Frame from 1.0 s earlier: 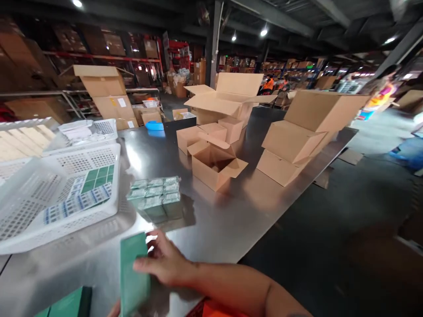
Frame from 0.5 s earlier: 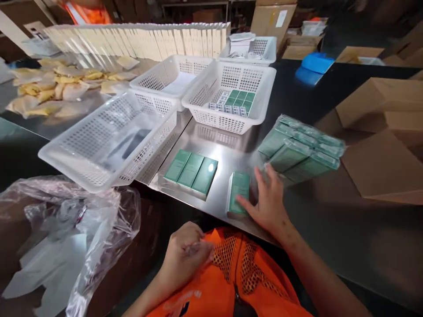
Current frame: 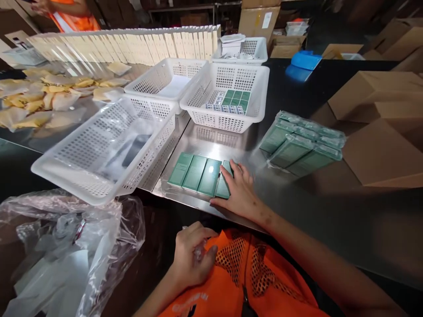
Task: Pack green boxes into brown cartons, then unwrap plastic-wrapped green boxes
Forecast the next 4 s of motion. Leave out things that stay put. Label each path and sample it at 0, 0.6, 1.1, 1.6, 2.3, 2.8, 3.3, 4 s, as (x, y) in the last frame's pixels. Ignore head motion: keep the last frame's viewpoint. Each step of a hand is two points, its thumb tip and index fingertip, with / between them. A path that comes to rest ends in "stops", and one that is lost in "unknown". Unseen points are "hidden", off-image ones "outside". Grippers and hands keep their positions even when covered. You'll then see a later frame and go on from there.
green box: (225, 180) (223, 181) (243, 178) (243, 178) hidden hidden hidden hidden
plastic-wrapped green box: (290, 152) (290, 152) (290, 152) (300, 150) (271, 194) (291, 198) (280, 199) (277, 193)
crumpled clear plastic wrap: (198, 253) (205, 243) (219, 229) (233, 214) (252, 192) (246, 183) (240, 181) (235, 181)
left hand: (213, 242)/(217, 239) (222, 237)/(223, 238) unknown
right hand: (212, 200)/(220, 167) (203, 207)/(217, 166) (223, 242)/(223, 183) (305, 159)/(281, 157) (270, 216)/(285, 183) unknown

